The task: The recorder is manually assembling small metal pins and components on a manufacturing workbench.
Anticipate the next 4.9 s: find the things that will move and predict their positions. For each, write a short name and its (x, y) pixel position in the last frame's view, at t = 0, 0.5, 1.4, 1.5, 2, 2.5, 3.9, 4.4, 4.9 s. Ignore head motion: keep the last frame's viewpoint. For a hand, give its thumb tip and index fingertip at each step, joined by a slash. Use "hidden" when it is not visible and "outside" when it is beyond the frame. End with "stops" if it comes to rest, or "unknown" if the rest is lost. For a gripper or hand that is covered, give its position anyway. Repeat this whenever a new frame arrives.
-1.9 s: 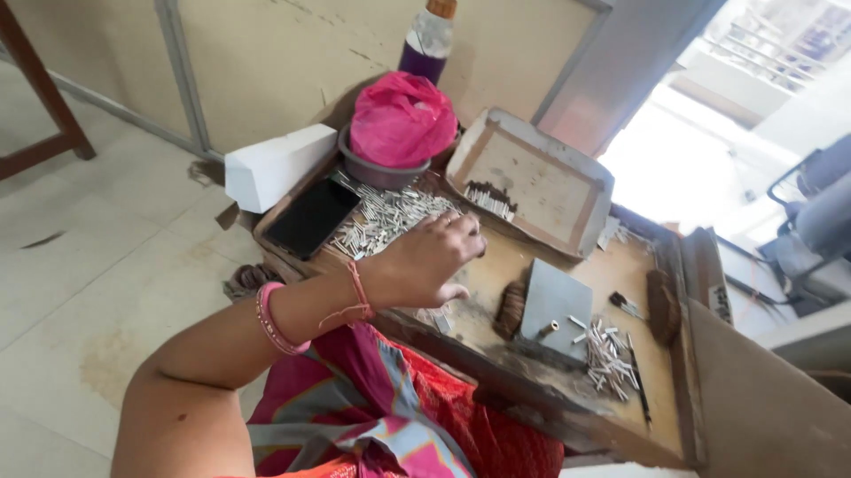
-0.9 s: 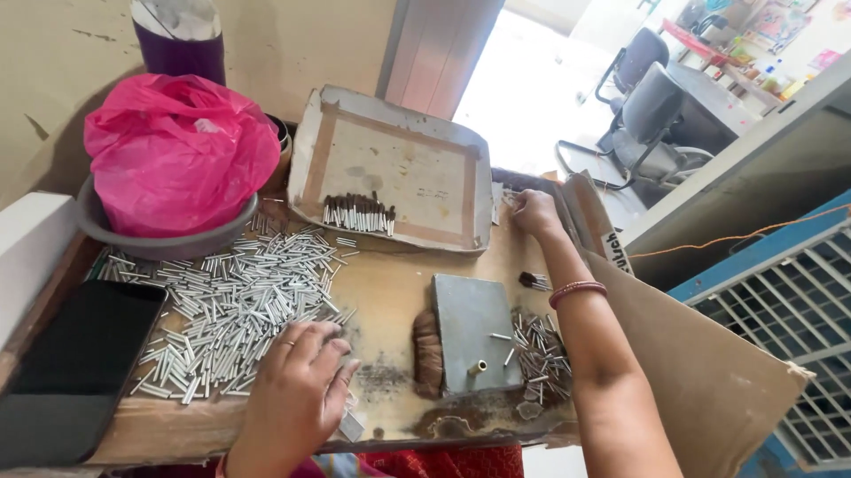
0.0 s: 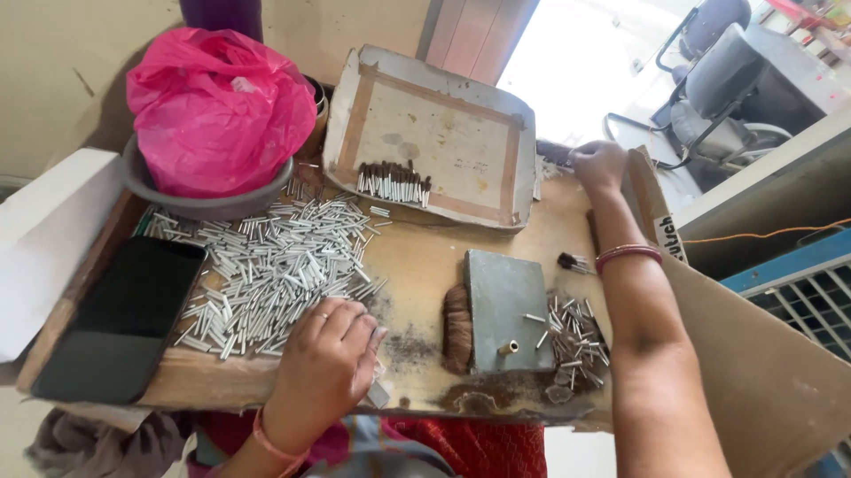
left hand: (382, 335)/(371, 326) (386, 331)/(378, 326) (380, 336)/(369, 335) (381, 338)/(370, 336) (457, 390)/(422, 336) (518, 395)/(468, 302) (447, 324)/(440, 289) (451, 350)/(438, 307) (464, 375)/(449, 337)
right hand: (577, 156)/(569, 158) (474, 279)/(477, 272) (472, 317)/(465, 314) (472, 317)/(466, 315) (533, 389)/(529, 387) (578, 386)/(585, 373) (535, 380)/(540, 366) (497, 365)/(497, 354) (465, 372)/(465, 357)

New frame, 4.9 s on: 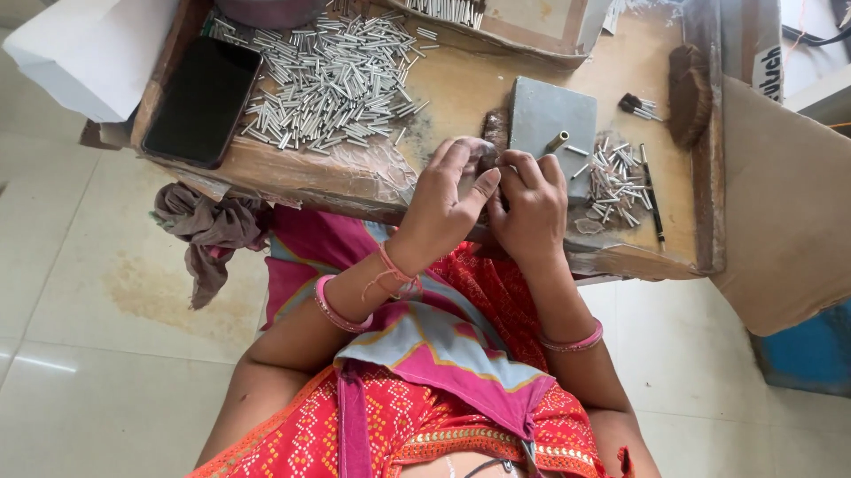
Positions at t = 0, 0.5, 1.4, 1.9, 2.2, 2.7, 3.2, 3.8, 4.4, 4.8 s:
tuft of brown bristles: hidden hidden (498, 232) (520, 239) (516, 231) (510, 229) (514, 224) (529, 216) (542, 230) (540, 232)
left hand: (492, 172)/(482, 141) (484, 182)/(481, 173) (481, 176)/(486, 158) (507, 246)/(526, 233) (506, 231)/(507, 222) (455, 185)/(454, 172) (431, 173)/(440, 163) (514, 221)/(531, 205) (518, 236)/(536, 229) (522, 232)/(516, 224)
right hand: (494, 183)/(496, 167) (496, 186)/(499, 175) (501, 238)/(505, 228) (527, 242)/(522, 232) (509, 249)/(514, 228) (513, 232)/(519, 226) (515, 224)/(523, 214) (543, 215)/(535, 214) (547, 236)/(548, 229) (558, 236)/(556, 228)

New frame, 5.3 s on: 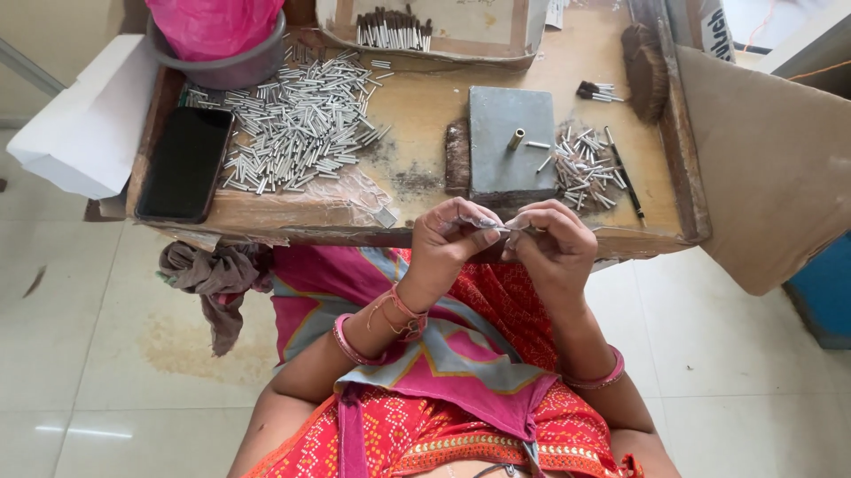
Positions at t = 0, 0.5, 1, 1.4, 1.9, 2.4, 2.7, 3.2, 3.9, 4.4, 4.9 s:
small brass tube: (516, 138) (516, 138) (516, 138) (516, 138) (516, 138) (516, 138) (516, 138) (518, 146) (512, 173) stops
tuft of brown bristles: (507, 228) (513, 232) (512, 227) (517, 229) (514, 240) (516, 232) (514, 228) (551, 218) (529, 168) hidden hidden
small silver metal ferrule: (499, 227) (505, 232) (501, 226) (505, 228) (444, 204) (383, 180) stops
left hand: (493, 232)/(485, 226) (497, 234)/(489, 227) (495, 230)/(489, 222) (497, 228)/(492, 226) (500, 234)/(494, 228) (488, 224)/(485, 205) (512, 229)/(511, 233) (518, 158)/(516, 128) (517, 179)/(509, 168) stops
right hand: (515, 232)/(517, 224) (531, 233)/(528, 225) (519, 236)/(520, 227) (516, 241)/(521, 213) (528, 240)/(527, 230) (523, 232)/(524, 227) (520, 237)/(524, 228) (551, 210)/(552, 206) (532, 158)/(533, 153) (525, 182)/(524, 149) (526, 186)/(530, 147)

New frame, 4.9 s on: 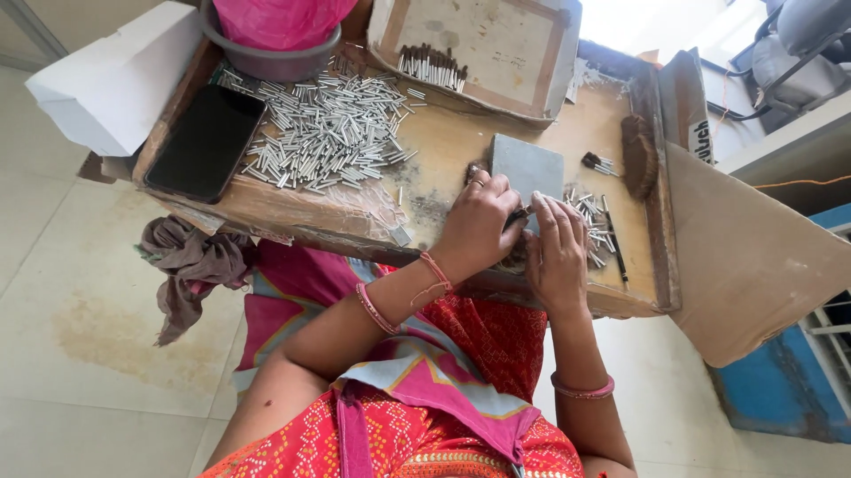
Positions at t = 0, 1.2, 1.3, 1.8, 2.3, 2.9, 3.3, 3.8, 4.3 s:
small brass tube: (519, 214) (538, 206) stops
tuft of brown bristles: hidden (539, 226) (532, 231) (516, 266) (515, 250) (525, 253) (539, 262) (541, 269) (545, 266)
small silver metal ferrule: (400, 197) (400, 197) (400, 197) hidden hidden hidden (541, 260) stops
left hand: (520, 223)/(515, 208) (532, 230)/(529, 220) (525, 233)/(522, 229) (446, 207)/(441, 198) (468, 229)/(485, 216) (519, 264)/(532, 248) (523, 268)/(529, 263) (528, 272)/(519, 265) (522, 268)/(516, 260)
right hand: (532, 227)/(543, 193) (555, 227)/(557, 220) (542, 239)/(550, 224) (521, 265)/(524, 256) (515, 252)/(518, 249) (536, 261)/(531, 255) (550, 272)/(551, 264) (553, 273)/(555, 264) (543, 275)/(556, 251)

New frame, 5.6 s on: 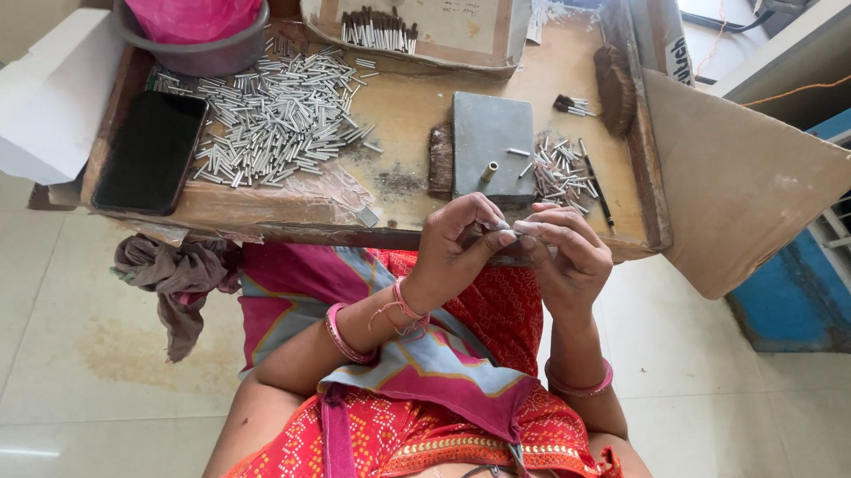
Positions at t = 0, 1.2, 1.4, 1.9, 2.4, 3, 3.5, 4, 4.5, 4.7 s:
tuft of brown bristles: hidden hidden hidden hidden (465, 177) (471, 210) (475, 219) (478, 212) (489, 223) (488, 226)
small silver metal ferrule: (372, 147) (372, 147) (372, 147) (372, 147) (372, 147) (372, 147) hidden hidden hidden (483, 225)
left hand: (510, 234)/(497, 232) (433, 166)/(422, 147) (429, 165)/(427, 152) (429, 183)/(433, 165) (432, 187)/(431, 171) (460, 212)/(454, 206) (375, 164)/(384, 154) (452, 217)/(462, 206) (475, 239)/(482, 215) (471, 241)/(478, 224)
right hand: (519, 236)/(527, 225) (499, 157)/(497, 143) (471, 181)/(468, 174) (447, 187)/(447, 174) (469, 179)/(472, 175) (469, 223)/(478, 201) (478, 217)/(478, 212) (488, 213)/(488, 209) (499, 228)/(494, 221) (493, 238)/(490, 225)

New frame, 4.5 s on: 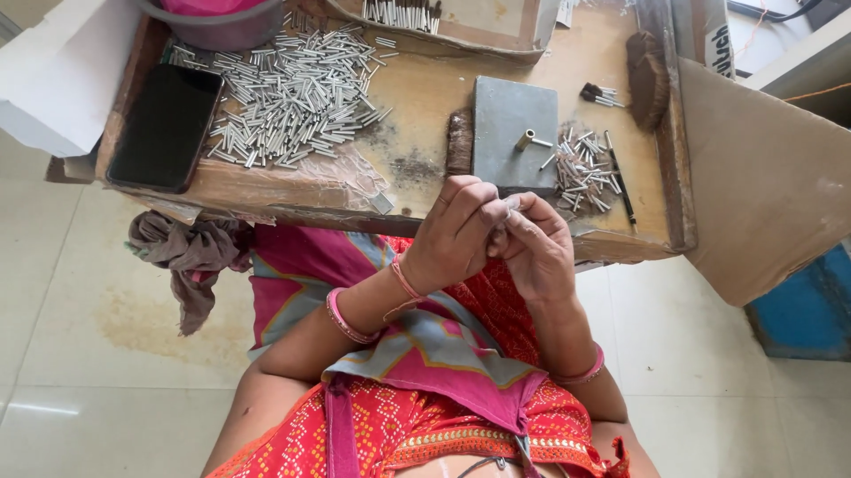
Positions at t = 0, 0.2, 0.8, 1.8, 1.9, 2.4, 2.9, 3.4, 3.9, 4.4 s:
tuft of brown bristles: (511, 207) (510, 211) (511, 225) (514, 220) (511, 222) (512, 225) (515, 222) hidden hidden hidden
left hand: (497, 224)/(506, 199) (492, 226)/(502, 209) (500, 229)/(489, 225) (497, 224)/(491, 214) (498, 226)/(490, 216) (501, 226)/(495, 228) (507, 229)/(490, 224) (488, 220)/(474, 199) (432, 194)/(439, 141) (445, 179)/(449, 159)
right hand: (520, 213)/(516, 205) (514, 224)/(512, 210) (529, 224)/(528, 219) (519, 228)/(524, 211) (519, 227)/(523, 216) (519, 230)/(530, 220) (518, 227)/(524, 218) (533, 195)/(532, 194) (464, 183)/(462, 174) (461, 179)/(461, 169)

